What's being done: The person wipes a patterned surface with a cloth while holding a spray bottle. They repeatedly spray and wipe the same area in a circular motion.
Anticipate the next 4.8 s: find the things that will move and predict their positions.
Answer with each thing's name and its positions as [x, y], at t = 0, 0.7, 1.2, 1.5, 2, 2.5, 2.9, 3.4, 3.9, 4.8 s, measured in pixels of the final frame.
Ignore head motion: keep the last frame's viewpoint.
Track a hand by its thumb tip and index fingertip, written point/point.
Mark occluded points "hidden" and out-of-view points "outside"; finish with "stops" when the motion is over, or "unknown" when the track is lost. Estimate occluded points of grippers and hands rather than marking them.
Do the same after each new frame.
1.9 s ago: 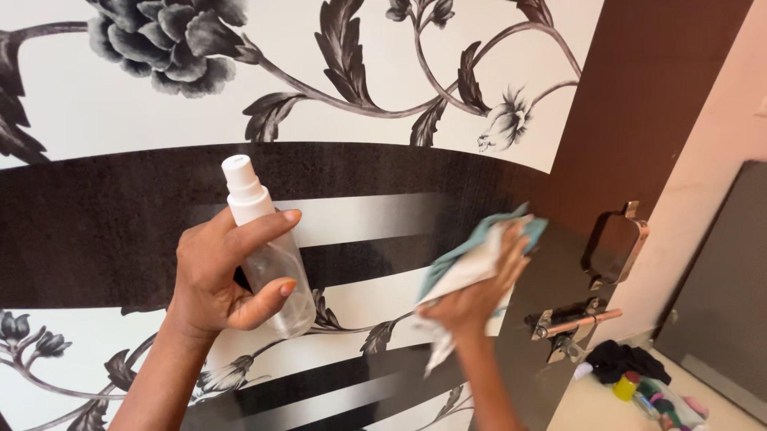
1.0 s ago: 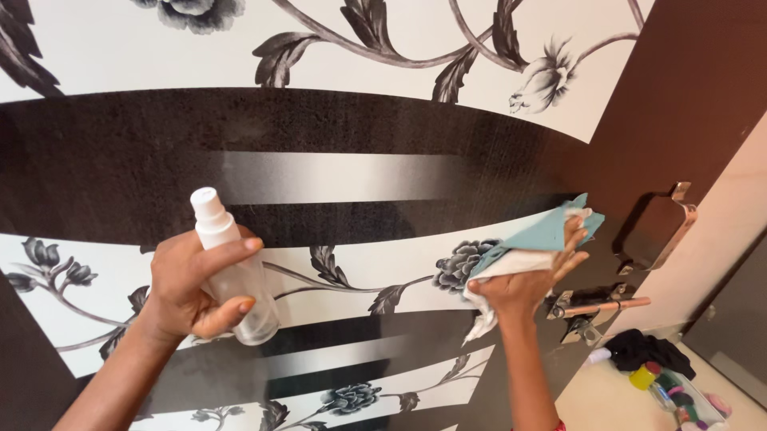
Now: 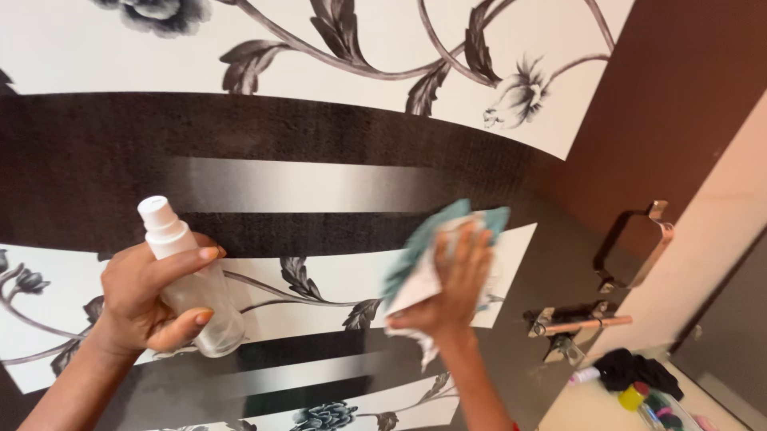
clear spray bottle with white nozzle: [192, 281] [188, 282] [188, 283] [176, 287] [173, 287] [172, 287] [175, 286] [174, 290] [171, 291] [223, 202]
teal and white cloth: [443, 268] [326, 260] [505, 231] [326, 216] [471, 224] [309, 224] [478, 219] [369, 46] [429, 182] [245, 159]
left hand: [212, 304]/[213, 249] [210, 307]/[210, 252] [208, 309]/[210, 256] [198, 313]/[199, 256] [198, 312]/[202, 256] [197, 311]/[193, 252] [201, 310]/[202, 257] [198, 310]/[197, 256] [196, 315]/[195, 259] [215, 219]/[185, 119]
right hand: [385, 319]/[443, 239] [275, 297]/[322, 236] [437, 253]/[539, 196] [261, 279]/[322, 192] [403, 271]/[472, 187] [281, 289]/[293, 194] [418, 233]/[459, 175] [292, 111]/outside [398, 212]/[403, 148] [266, 160]/[268, 69]

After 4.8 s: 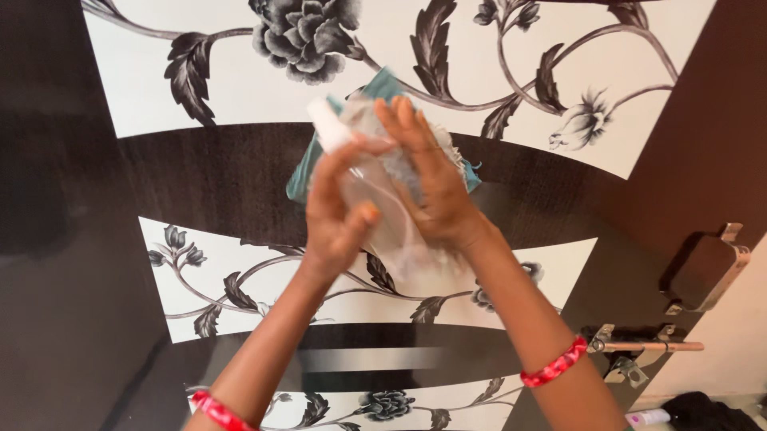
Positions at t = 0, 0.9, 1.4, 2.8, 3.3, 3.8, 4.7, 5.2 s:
clear spray bottle with white nozzle: [370, 194] [548, 148] [553, 150] [604, 150] [584, 147] [594, 140] [584, 140] [580, 145]
teal and white cloth: [383, 164] [399, 192] [403, 148] [454, 58] [266, 104] [443, 77] [493, 110] [266, 15]
left hand: [373, 204]/[356, 135] [430, 207]/[430, 151] [478, 173]/[461, 108] [529, 85]/outside [346, 95]/[274, 27] [504, 117]/[493, 10] [548, 162]/[575, 76] outside
right hand: [397, 165]/[408, 99] [525, 193]/[561, 141] [531, 197]/[555, 149] [548, 191]/[598, 156] [542, 194]/[584, 153] [548, 185]/[620, 148] [546, 186]/[616, 142] [542, 188]/[607, 146]

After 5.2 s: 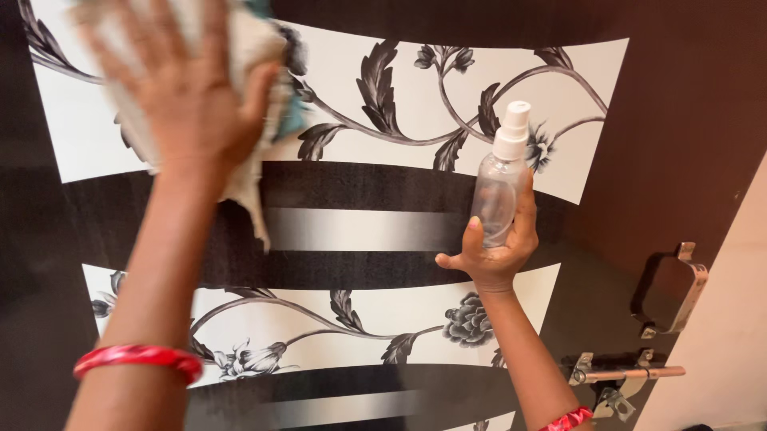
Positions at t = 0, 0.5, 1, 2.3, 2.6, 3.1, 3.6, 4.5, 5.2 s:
clear spray bottle with white nozzle: [502, 177] [521, 175] [521, 179] [526, 176] [537, 179] [540, 175] [550, 172] [538, 173] [529, 171]
teal and white cloth: [192, 79] [328, 151] [330, 103] [296, 117] [234, 166] [389, 206] [147, 166] [171, 206] [219, 297]
left hand: [275, 51]/outside [392, 163]/[366, 92] [400, 125]/[380, 45] [360, 98]/[320, 30] [265, 135]/[211, 89] [451, 237]/[443, 167] [226, 148]/[157, 77] [241, 219]/[216, 151] [264, 338]/[275, 278]
right hand: [474, 219]/[525, 177] [483, 222]/[537, 177] [485, 222]/[535, 181] [490, 223]/[539, 181] [491, 235]/[544, 191] [496, 213]/[547, 188] [504, 212]/[545, 190] [498, 214]/[533, 189] [490, 215]/[527, 188]

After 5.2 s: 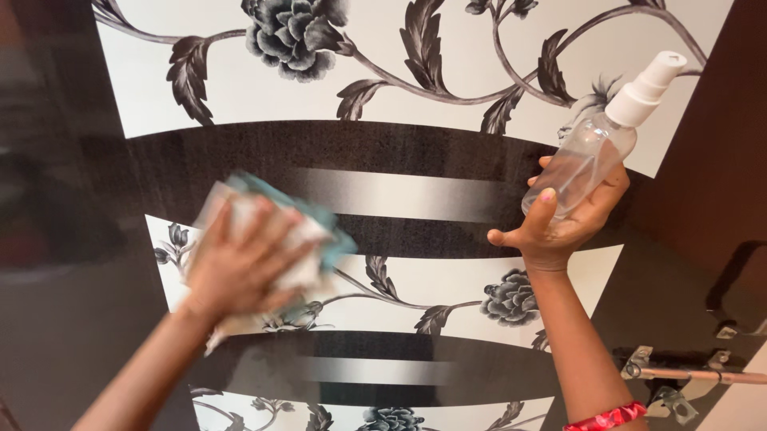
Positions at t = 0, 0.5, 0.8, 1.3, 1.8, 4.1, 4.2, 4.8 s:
clear spray bottle with white nozzle: [598, 140] [596, 145] [601, 145] [603, 141] [608, 147] [634, 151] [640, 146] [649, 152]
teal and white cloth: [266, 249] [248, 181] [323, 236] [282, 97] [233, 81] [265, 77] [316, 57] [448, 46]
left hand: [305, 293]/[317, 237] [306, 200]/[282, 142] [356, 284]/[383, 231] [353, 91]/[320, 16] [286, 82]/outside [304, 31]/outside [386, 16]/outside [524, 75]/outside
right hand: [545, 187]/[593, 161] [542, 194]/[589, 165] [547, 195]/[596, 162] [549, 189]/[599, 158] [552, 196]/[608, 158] [579, 195]/[635, 159] [578, 193]/[633, 156] [593, 196]/[638, 162]

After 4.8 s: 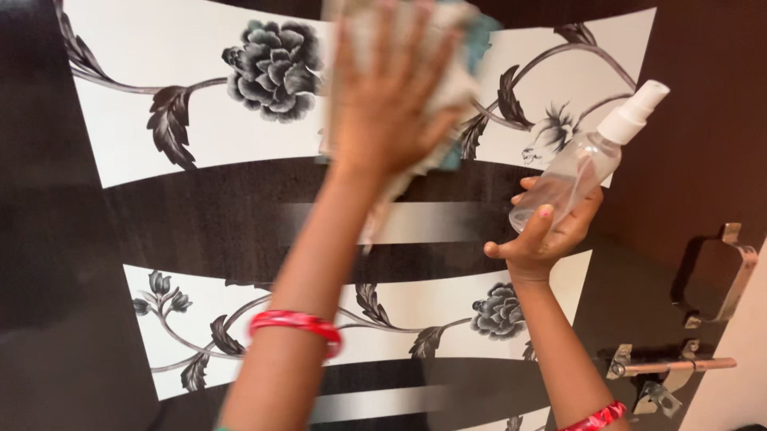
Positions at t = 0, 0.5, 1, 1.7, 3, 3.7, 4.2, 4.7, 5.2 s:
clear spray bottle with white nozzle: [586, 163] [583, 163] [576, 162] [567, 165] [565, 159] [571, 160] [568, 155] [569, 154] [554, 155]
teal and white cloth: [401, 84] [143, 132] [469, 174] [179, 159] [312, 244] [218, 298] [375, 280] [313, 336] [239, 283]
left hand: [470, 104]/[456, 22] [193, 98]/[111, 55] [518, 210]/[534, 146] [242, 132]/[157, 92] [372, 236]/[324, 193] [285, 298]/[240, 253] [432, 292]/[407, 246] [366, 351]/[344, 301] [299, 272]/[242, 238]
right hand: [546, 205]/[580, 172] [538, 209]/[577, 174] [526, 212]/[574, 174] [521, 206]/[569, 180] [523, 204]/[562, 176] [525, 205]/[562, 178] [521, 206]/[563, 176] [523, 204]/[564, 176] [514, 208]/[552, 174]

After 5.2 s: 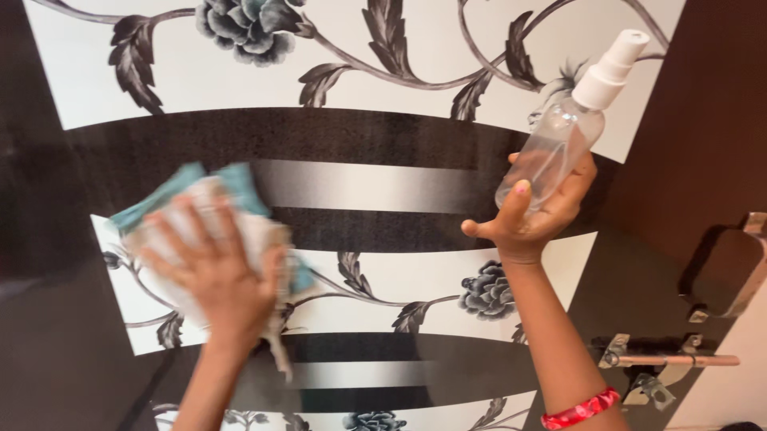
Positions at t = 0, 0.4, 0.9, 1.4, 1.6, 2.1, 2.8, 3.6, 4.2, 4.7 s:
clear spray bottle with white nozzle: [569, 125] [568, 125] [570, 134] [569, 125] [569, 132] [569, 136] [586, 123] [582, 135] [584, 145] [586, 89]
teal and white cloth: [211, 249] [417, 276] [183, 308] [379, 241] [421, 283] [151, 276] [345, 245] [459, 139] [194, 46] [455, 101]
left hand: [278, 240]/[214, 200] [463, 298]/[460, 245] [254, 309]/[199, 268] [434, 263]/[411, 206] [466, 310]/[466, 259] [225, 273]/[152, 232] [392, 284]/[389, 219] [518, 174]/[516, 93] [299, 45]/outside [505, 143]/[507, 41]
right hand: [516, 184]/[565, 147] [517, 181]/[561, 146] [518, 183]/[568, 148] [519, 179]/[572, 140] [508, 183]/[576, 144] [504, 188]/[569, 151] [520, 187]/[577, 156] [533, 191]/[583, 153] [524, 197]/[579, 159] [574, 165]/[576, 92]

